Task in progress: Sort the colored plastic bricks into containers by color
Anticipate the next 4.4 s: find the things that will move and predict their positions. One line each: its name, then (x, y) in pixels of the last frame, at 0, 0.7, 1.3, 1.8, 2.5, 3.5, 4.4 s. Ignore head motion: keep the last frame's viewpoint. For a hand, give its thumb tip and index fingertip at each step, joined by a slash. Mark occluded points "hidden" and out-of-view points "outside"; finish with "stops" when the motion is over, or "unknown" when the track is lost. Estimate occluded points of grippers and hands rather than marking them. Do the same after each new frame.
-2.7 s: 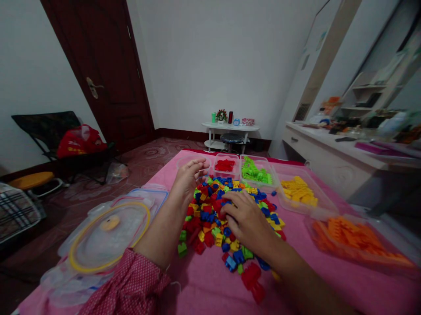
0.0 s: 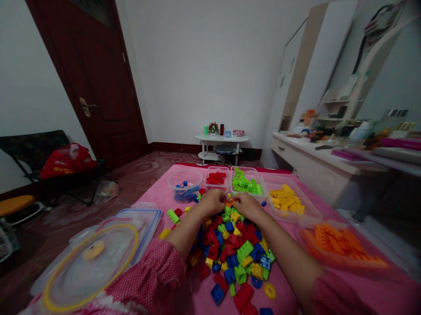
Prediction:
bunch of orange bricks: (228, 199) (216, 192) (218, 203) (197, 195) (201, 196) (219, 197) hidden
long orange brick: hidden hidden hidden hidden (222, 210) (234, 200) hidden
left hand: (222, 205)/(229, 202) (220, 194)/(217, 188) (221, 186)/(226, 193) (199, 184)/(197, 186) (202, 187)/(200, 185) (220, 188)/(220, 183) (246, 200)/(250, 193)
right hand: (235, 203)/(232, 203) (236, 216)/(233, 206) (225, 198)/(222, 187) (224, 198)/(219, 196) (228, 207)/(225, 207) (237, 201)/(237, 197) unknown

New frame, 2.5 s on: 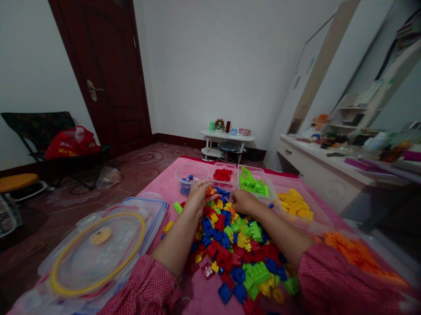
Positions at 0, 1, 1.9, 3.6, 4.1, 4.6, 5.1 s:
bunch of orange bricks: (210, 192) (232, 195) hidden hidden hidden hidden hidden
long orange brick: (230, 208) (247, 200) hidden hidden hidden hidden hidden
left hand: (212, 183)/(210, 181) (234, 186)/(234, 181) (264, 202)/(267, 195) (208, 170)/(207, 171) (207, 177)/(207, 178) (193, 204)/(199, 197) (207, 194)/(205, 199)
right hand: (235, 205)/(233, 205) (251, 201)/(249, 197) unknown

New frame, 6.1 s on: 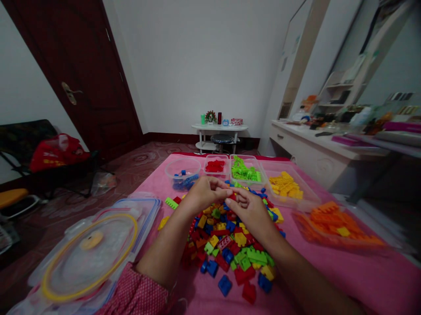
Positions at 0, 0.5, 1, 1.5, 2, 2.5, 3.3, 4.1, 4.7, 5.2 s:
bunch of red bricks: hidden hidden (229, 211) (249, 184) (230, 196) hidden hidden hidden hidden hidden
left hand: (235, 192)/(231, 193) (207, 185)/(209, 189) (197, 216)/(201, 210) (227, 188)/(228, 187) (232, 182)/(236, 188) (226, 153)/(222, 153) (222, 176)/(223, 175) (216, 187)/(213, 189) (242, 196)/(241, 185) (206, 187)/(214, 179)
right hand: (227, 200)/(225, 191) (239, 197)/(239, 192) (231, 217)/(228, 213) (244, 185)/(246, 181) (241, 185)/(242, 182) (279, 167)/(264, 174) (262, 173)/(254, 181) (250, 199)/(243, 196) (239, 187)/(239, 187) (243, 196)/(233, 188)

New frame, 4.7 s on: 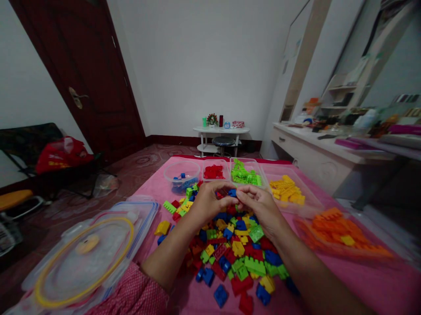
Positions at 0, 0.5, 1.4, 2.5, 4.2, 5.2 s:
small red brick: hidden hidden (218, 185) (215, 161) hidden hidden
left hand: (240, 201)/(239, 190) (204, 191)/(213, 183) (219, 181)/(217, 194) (172, 158)/(178, 162) (193, 191)/(201, 187) (187, 193)/(187, 193)
right hand: (237, 192)/(237, 192) (241, 201)/(232, 192) (234, 191)/(234, 192) (219, 153)/(219, 153) (222, 214)/(221, 215) (227, 225)/(220, 213)

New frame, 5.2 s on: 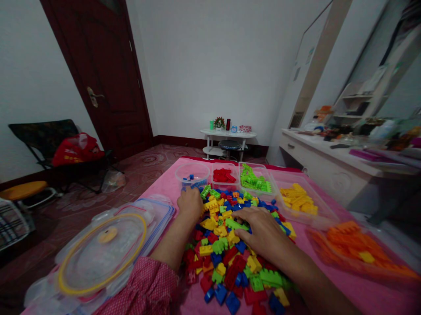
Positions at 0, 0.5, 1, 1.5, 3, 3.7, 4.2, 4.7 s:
long green brick: (237, 225) (235, 219) (234, 212) (245, 192) (253, 169) hidden hidden hidden
green brick: (206, 192) (208, 189) (207, 189) (229, 186) hidden hidden hidden hidden
square green brick: hidden hidden hidden hidden hidden (277, 247) (272, 243) (250, 200)
left hand: (198, 195)/(197, 195) (206, 196)/(204, 191) (205, 198)/(210, 197) (225, 187)/(221, 200) (236, 205)/(240, 204) (196, 198)/(197, 196) (194, 212)/(194, 204) (235, 208)/(236, 198)
right hand: (238, 230)/(232, 218) (238, 227)/(234, 216) (239, 219)/(235, 210) (248, 201)/(244, 194) (251, 170)/(253, 163) (284, 233)/(277, 232) (286, 251)/(282, 243) (249, 209)/(245, 198)

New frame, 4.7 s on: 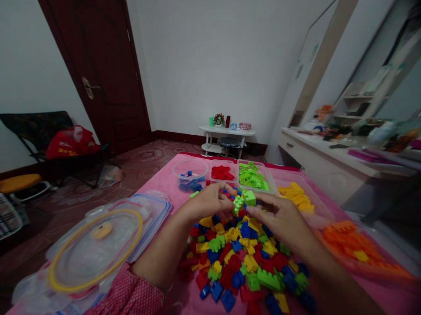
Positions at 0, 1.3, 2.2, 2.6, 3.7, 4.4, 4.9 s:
bunch of green bricks: hidden hidden (219, 208) (221, 204) (233, 202) (238, 198) (245, 202)
left hand: (233, 207)/(235, 196) (198, 197)/(203, 192) (213, 210)/(229, 206) (219, 207)/(226, 204) (236, 192)/(237, 191) (238, 183)/(240, 180) (244, 184)/(246, 177)
right hand: (248, 208)/(244, 197) (220, 194)/(209, 191) (267, 188)/(261, 183) unknown

